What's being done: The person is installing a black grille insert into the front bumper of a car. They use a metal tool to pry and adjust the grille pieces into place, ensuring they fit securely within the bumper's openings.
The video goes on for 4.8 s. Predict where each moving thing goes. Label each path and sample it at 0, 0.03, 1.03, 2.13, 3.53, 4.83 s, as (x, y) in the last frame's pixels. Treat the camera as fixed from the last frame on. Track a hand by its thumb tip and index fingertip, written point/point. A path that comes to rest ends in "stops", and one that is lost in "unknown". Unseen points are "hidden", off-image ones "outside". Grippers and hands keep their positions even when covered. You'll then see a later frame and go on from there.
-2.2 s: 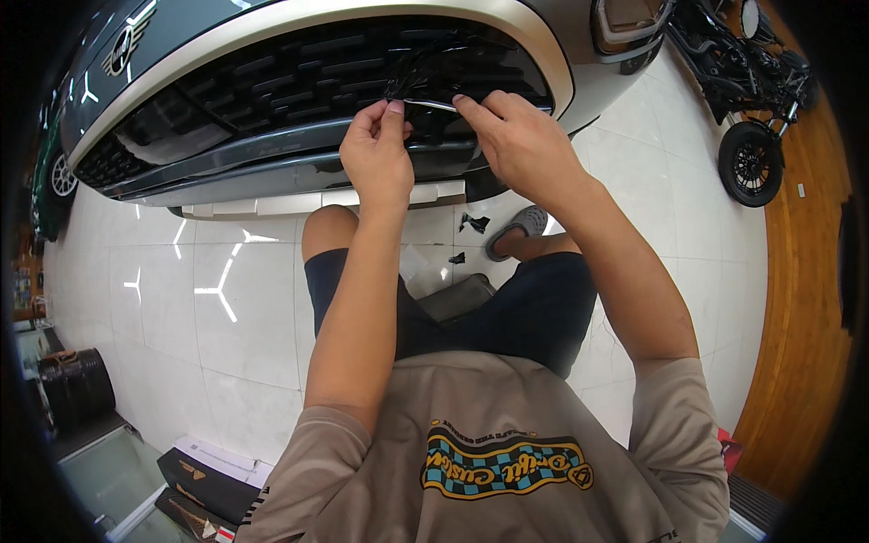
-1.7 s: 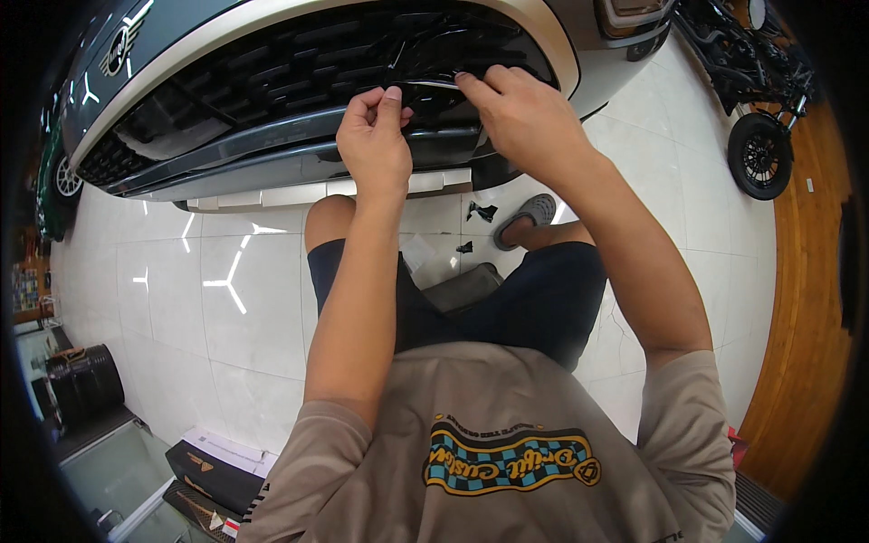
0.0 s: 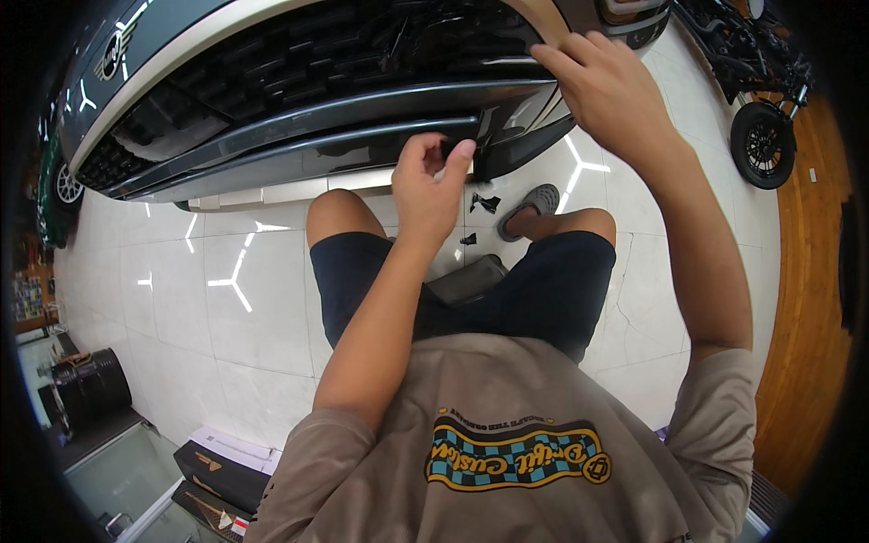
metal utility knife: (530, 61) (535, 65) (521, 198) (505, 39) (432, 76) (409, 97)
black vinyl film scrap: (447, 147) (436, 156) (435, 258) stops
black vinyl film scrap: (411, 37) (411, 37) (411, 37) (416, 16) (424, 5) (417, 20)
left hand: (464, 147)/(448, 140) (451, 153)/(435, 145) (439, 157)/(433, 124) (408, 20)/(401, 6) (412, 6)/outside (396, 35)/(399, 11)
right hand: (565, 76)/(545, 53) (568, 82)/(551, 60) (518, 218)/(509, 209) (549, 66)/(529, 43) (435, 104)/(439, 86) (402, 134)/(404, 117)

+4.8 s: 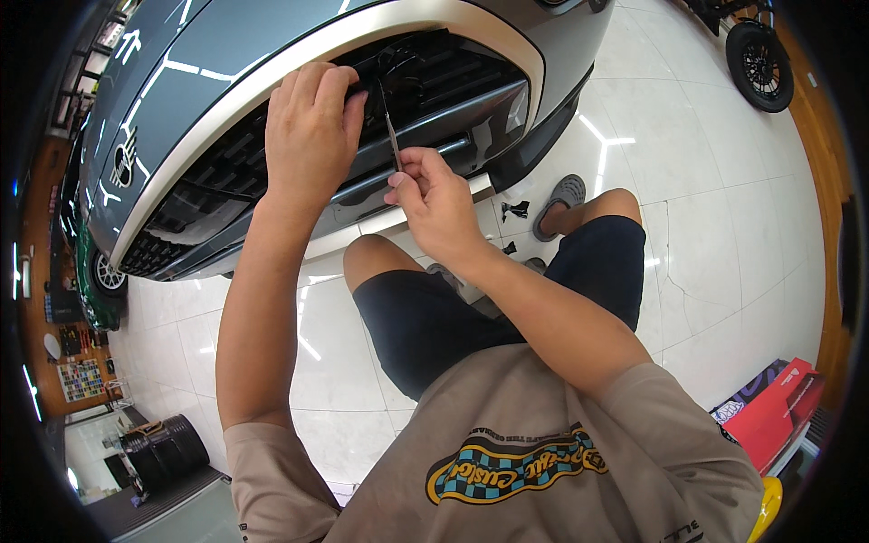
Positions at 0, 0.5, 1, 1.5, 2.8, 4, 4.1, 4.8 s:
metal utility knife: (394, 141) (405, 139) (406, 141) (402, 144) (438, 129) (451, 131) (450, 134) (422, 156)
black vinyl film scrap: (372, 73) (369, 68) (371, 64) (364, 70) (358, 86) (358, 89) (358, 89) (365, 83)
left hand: (358, 94)/(351, 73) (360, 82)/(350, 59) (365, 75)/(356, 57) (356, 76)/(346, 62) (351, 87)/(340, 77) (346, 85)/(338, 75) (346, 85)/(338, 75) (354, 82)/(345, 70)
right hand: (398, 176)/(396, 160) (407, 177)/(407, 161) (404, 166)/(403, 153) (404, 165)/(401, 154) (452, 146)/(447, 129) (464, 147)/(461, 130) (462, 150)/(459, 134) (426, 183)/(422, 171)

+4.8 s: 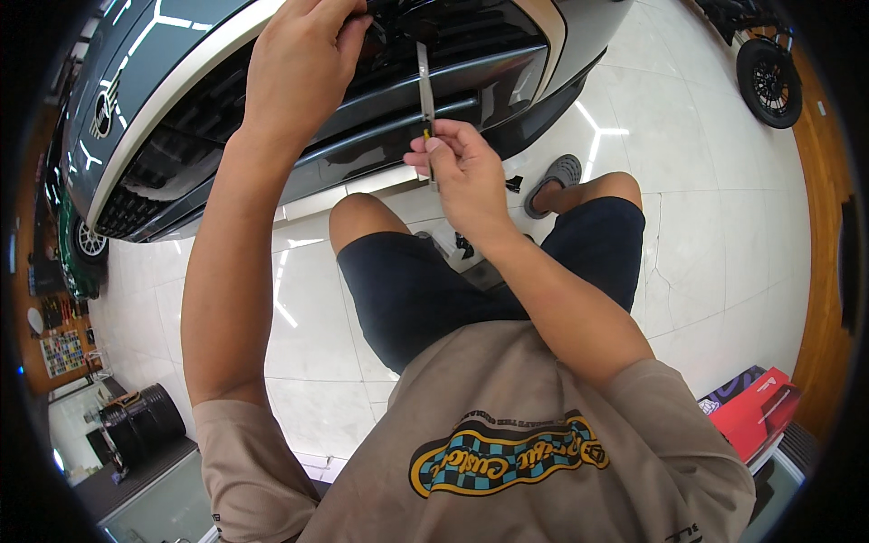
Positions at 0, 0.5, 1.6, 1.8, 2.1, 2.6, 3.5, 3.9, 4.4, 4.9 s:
metal utility knife: (428, 111) (392, 120) (356, 128) (353, 131) (350, 135) (367, 141) (477, 136) (552, 157) (580, 184) (560, 141)
black vinyl film scrap: (380, 20) (372, 24) (363, 30) (360, 32) (355, 32) (342, 35) (266, 86) (531, 231) stops
left hand: (366, 21)/(358, 8) (364, 20)/(356, 6) (359, 25)/(352, 12) (353, 27)/(347, 15) (352, 24)/(344, 14) (358, 40)/(342, 12) (294, 80)/(286, 44) (476, 185)/(444, 119) (462, 104)/(410, 48) (441, 74)/(415, 43)
right hand: (429, 139)/(425, 127) (389, 141)/(386, 132) (348, 141)/(348, 138) (344, 145)/(344, 142) (343, 151)/(343, 147) (369, 156)/(367, 152) (496, 166)/(488, 157) (559, 179)/(552, 169) (585, 203)/(579, 195) (568, 161)/(562, 149)

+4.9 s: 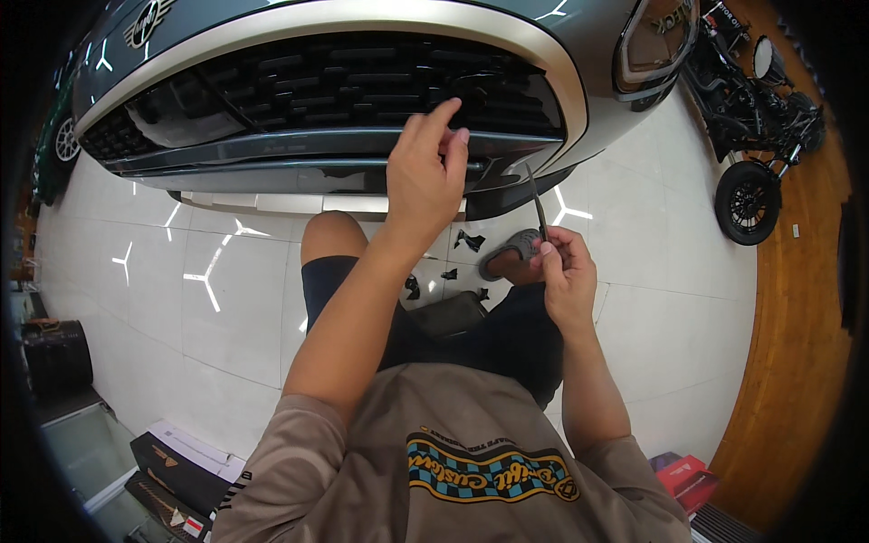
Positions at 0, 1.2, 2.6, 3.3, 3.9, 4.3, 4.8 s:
metal utility knife: (542, 224) (532, 192) (568, 232) (606, 234) (520, 155) stops
left hand: (466, 136)/(456, 100) (474, 155)/(467, 103) (514, 162)/(468, 102) (524, 161)/(483, 102) (470, 156)/(467, 106) stops
right hand: (543, 244)/(541, 231) (537, 213)/(537, 196) (571, 259)/(571, 243) (601, 261)/(603, 241) (533, 184)/(529, 164) (525, 180)/(522, 158) (529, 176)/(523, 154)

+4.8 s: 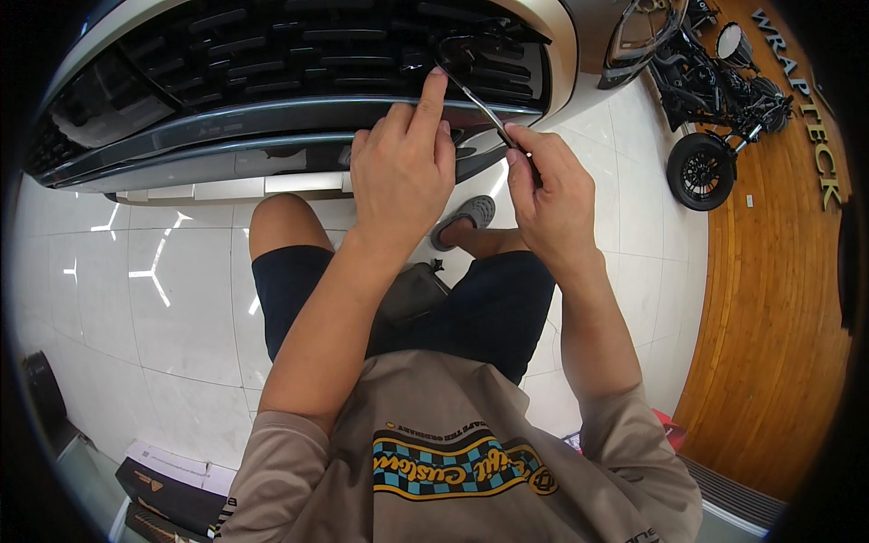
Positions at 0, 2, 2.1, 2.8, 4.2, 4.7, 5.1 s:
metal utility knife: (500, 129) (503, 120) (502, 121) (505, 123) (522, 251) (514, 255) (507, 257)
left hand: (441, 127)/(438, 72) (438, 128)/(441, 70) (438, 128)/(441, 70) (436, 128)/(442, 69) (448, 136)/(435, 70) (422, 112)/(415, 59) (381, 118)/(397, 63)
right hand: (513, 154)/(508, 129) (516, 144)/(512, 122) (516, 144)/(512, 122) (517, 144)/(512, 123) (526, 265)/(525, 247) unknown

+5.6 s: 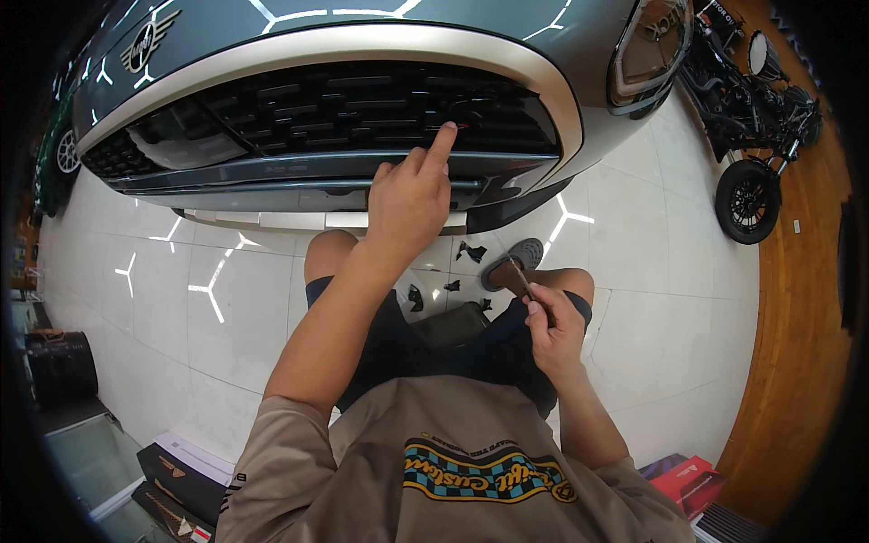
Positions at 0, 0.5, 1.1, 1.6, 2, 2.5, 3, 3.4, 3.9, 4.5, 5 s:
metal utility knife: (530, 292) (539, 264) (511, 212) (463, 181) (468, 178) (465, 175) (461, 171) (462, 172) (466, 179) (481, 193) (461, 153)
left hand: (441, 169)/(450, 125) (428, 162)/(427, 119) (405, 156)/(412, 130) (403, 188)/(406, 169) (413, 172)/(433, 129) (407, 140)/(423, 118) (407, 137)/(415, 125) (411, 128)/(410, 127) (410, 134)/(411, 134) (419, 145)/(414, 134) (412, 142)/(407, 133)
right hand: (531, 303)/(530, 288) (543, 283)/(540, 263) (503, 226)/(497, 196) (477, 178)/(455, 122) (485, 179)/(457, 124) (485, 174)/(452, 123) (480, 164)/(442, 122) (478, 171)/(444, 120) (482, 179)/(442, 124) (494, 213)/(477, 183) (421, 145)/(425, 147)

